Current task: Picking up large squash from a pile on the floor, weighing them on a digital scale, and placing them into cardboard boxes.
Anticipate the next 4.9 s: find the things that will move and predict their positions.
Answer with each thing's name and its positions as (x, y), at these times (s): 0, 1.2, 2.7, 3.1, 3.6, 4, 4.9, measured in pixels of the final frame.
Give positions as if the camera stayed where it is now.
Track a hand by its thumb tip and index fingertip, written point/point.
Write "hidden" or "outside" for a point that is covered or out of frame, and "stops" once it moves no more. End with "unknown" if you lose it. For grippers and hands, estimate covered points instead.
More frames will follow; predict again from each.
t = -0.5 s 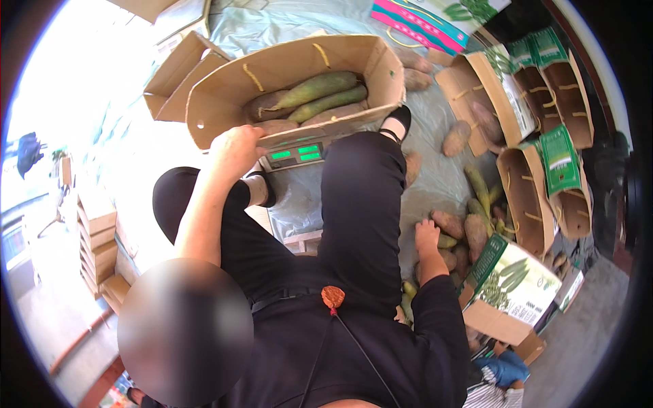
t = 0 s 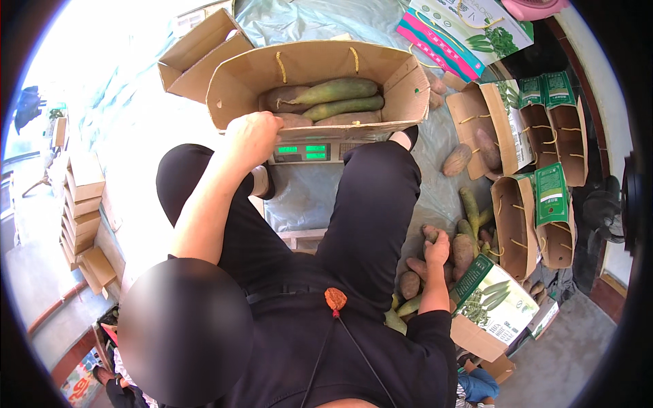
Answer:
open cardboard box with yellow rope handles: (318, 90) (311, 89) (323, 91) (320, 103) (318, 94) (316, 93) (321, 101)
long green squash: (433, 248) (313, 110) stops
pinkish-brown oblong squash: hidden hidden (429, 272) (419, 269) (418, 256) (465, 181) (365, 99)
right hand: (428, 245)/(438, 232) (329, 92)/(332, 58) (405, 262)/(411, 256) (418, 271)/(420, 259) (411, 264)/(421, 252) (455, 188)/(473, 170) (439, 162)/(444, 153)

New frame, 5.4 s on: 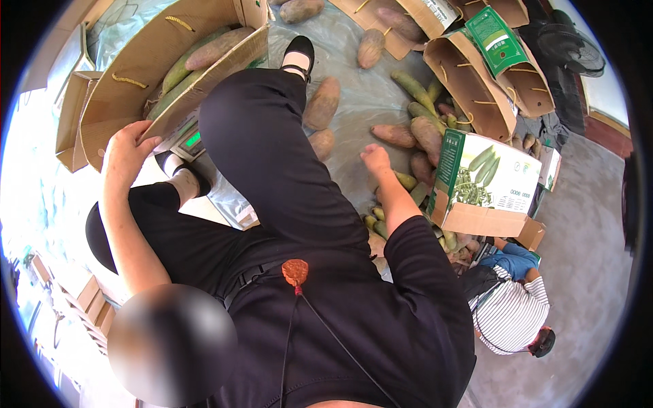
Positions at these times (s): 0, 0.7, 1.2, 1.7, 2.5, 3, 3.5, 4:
open cardboard box with yellow rope handles: (173, 71) (173, 81) (166, 82) (148, 90) (139, 90) (141, 99) (143, 102) (157, 80)
large brown squash: (394, 135) (391, 134) (388, 155) (364, 111) (125, 97) (135, 104) stops
left hand: (154, 141)/(149, 125) (159, 141)/(151, 131) (154, 147)/(148, 134) (142, 152)/(136, 149) (140, 153)/(137, 148) (137, 141)/(133, 132) (126, 131)/(122, 117) (119, 124)/(114, 113)
right hand: (359, 154)/(363, 149) (397, 124)/(391, 133) (375, 153)/(375, 158) (362, 123)/(371, 112) (165, 83)/(144, 62) (175, 15)/(192, 11) outside outside

